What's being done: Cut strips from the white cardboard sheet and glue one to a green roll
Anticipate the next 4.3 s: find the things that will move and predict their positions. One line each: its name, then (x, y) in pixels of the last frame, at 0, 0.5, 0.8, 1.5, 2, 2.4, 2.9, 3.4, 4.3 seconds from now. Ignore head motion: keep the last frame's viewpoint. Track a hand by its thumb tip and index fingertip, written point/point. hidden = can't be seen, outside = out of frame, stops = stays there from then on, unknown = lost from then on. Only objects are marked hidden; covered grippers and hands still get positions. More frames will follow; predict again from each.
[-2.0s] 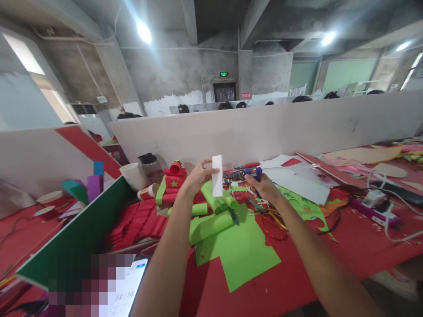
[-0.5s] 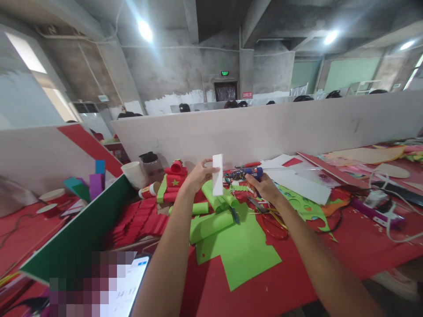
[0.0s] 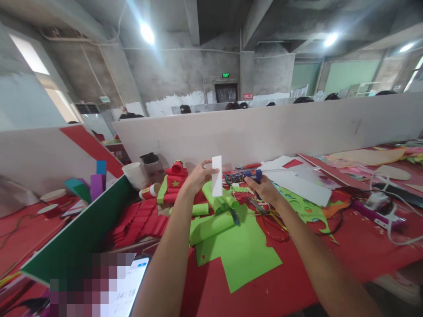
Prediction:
white cardboard strip: (217, 176) (217, 176) (215, 176) (215, 175) (216, 175) (218, 176) (222, 178) (224, 180) (218, 177)
blue hot glue gun: (250, 176) (249, 177) (248, 179) (248, 180) (249, 179) (251, 177) (256, 173) (258, 169) (262, 175)
left hand: (220, 173)/(214, 162) (219, 172)/(213, 162) (218, 172)/(213, 162) (218, 172)/(212, 162) (218, 171)/(212, 162) (221, 172)/(216, 162) (225, 174)/(219, 163) (229, 176)/(224, 164) (222, 173)/(216, 162)
right hand: (245, 179)/(252, 190) (244, 181)/(253, 193) (244, 184)/(255, 194) (244, 185)/(254, 195) (244, 183)/(253, 193) (246, 179)/(252, 190) (249, 174)/(255, 186) (254, 170)/(257, 183) (257, 176)/(258, 186)

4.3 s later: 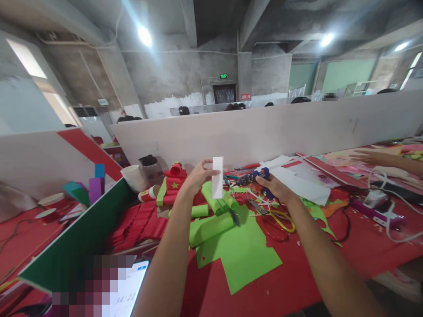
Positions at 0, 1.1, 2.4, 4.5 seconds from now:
white cardboard strip: (217, 178) (214, 175) (221, 177) (246, 163)
blue hot glue gun: (260, 175) (262, 167) (262, 184) (265, 188)
left hand: (221, 174)/(215, 163) (217, 172)/(210, 161) (224, 173)/(217, 162) (209, 200)/(215, 194)
right hand: (256, 176)/(257, 186) (257, 179)/(258, 182) (264, 191)/(269, 185) (258, 170)/(257, 172)

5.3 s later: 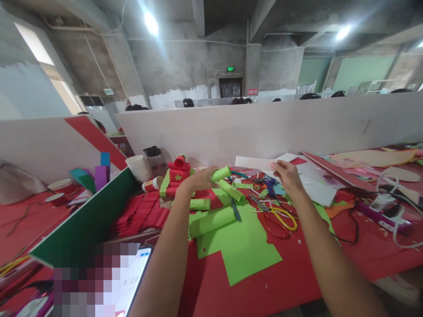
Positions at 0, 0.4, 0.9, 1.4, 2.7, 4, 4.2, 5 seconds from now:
white cardboard strip: (255, 164) (252, 170) (255, 167) (253, 170) (246, 176) (243, 182) (244, 183) hidden
green paper roll: (219, 175) (220, 176) (220, 176) (220, 177) (225, 180) (233, 185) (233, 185) (240, 180)
left hand: (219, 188)/(222, 173) (219, 190)/(220, 176) (224, 185)/(218, 173) (225, 186)/(217, 179) (228, 192)/(224, 183) (237, 198)/(231, 189) (238, 199)/(232, 189) (235, 192)/(240, 174)
right hand: (271, 165)/(271, 168) (266, 168)/(268, 171) (270, 167)/(273, 171) (269, 169)/(271, 173) (257, 174)/(258, 178) (239, 184)/(239, 184) (240, 184)/(240, 184) (245, 179)/(244, 179)

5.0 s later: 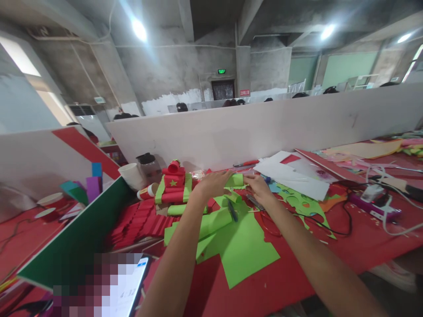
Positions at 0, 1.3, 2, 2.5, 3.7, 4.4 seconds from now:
green paper roll: (235, 180) (233, 175) (242, 177) (244, 177) (253, 170) (251, 172)
left hand: (231, 194)/(235, 175) (236, 188)/(237, 172) (243, 188)/(244, 186) (246, 185)/(245, 184) (246, 174)/(247, 171) (241, 173)/(247, 173)
right hand: (239, 179)/(239, 179) (234, 181)/(233, 172) (247, 167)/(250, 163) (250, 166)/(254, 165) (264, 164)/(264, 166) (263, 166)/(262, 166)

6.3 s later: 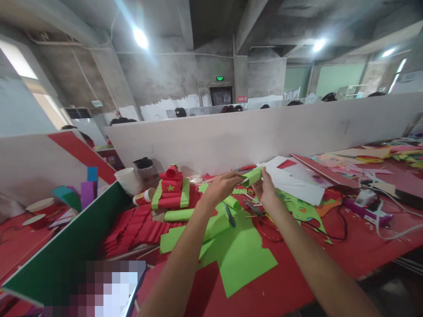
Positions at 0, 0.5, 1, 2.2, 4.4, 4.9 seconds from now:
left hand: (238, 183)/(246, 182) (240, 185)/(244, 187) (243, 184)/(245, 184) (246, 186)/(248, 184) (242, 186)/(244, 184) (246, 190)/(246, 189)
right hand: (264, 166)/(262, 170) (254, 170)/(252, 176) (254, 171)/(255, 174) (260, 166)/(260, 172) unknown

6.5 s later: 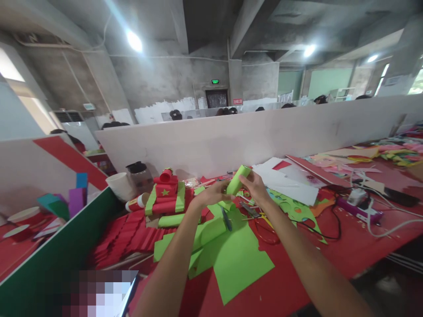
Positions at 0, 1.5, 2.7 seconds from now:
green paper roll: (238, 180) (228, 181) (229, 181)
left hand: (237, 199)/(240, 186) (225, 189)/(228, 181) (229, 188)/(229, 180)
right hand: (239, 177)/(240, 170) (224, 192)/(227, 171) (227, 190)/(229, 173)

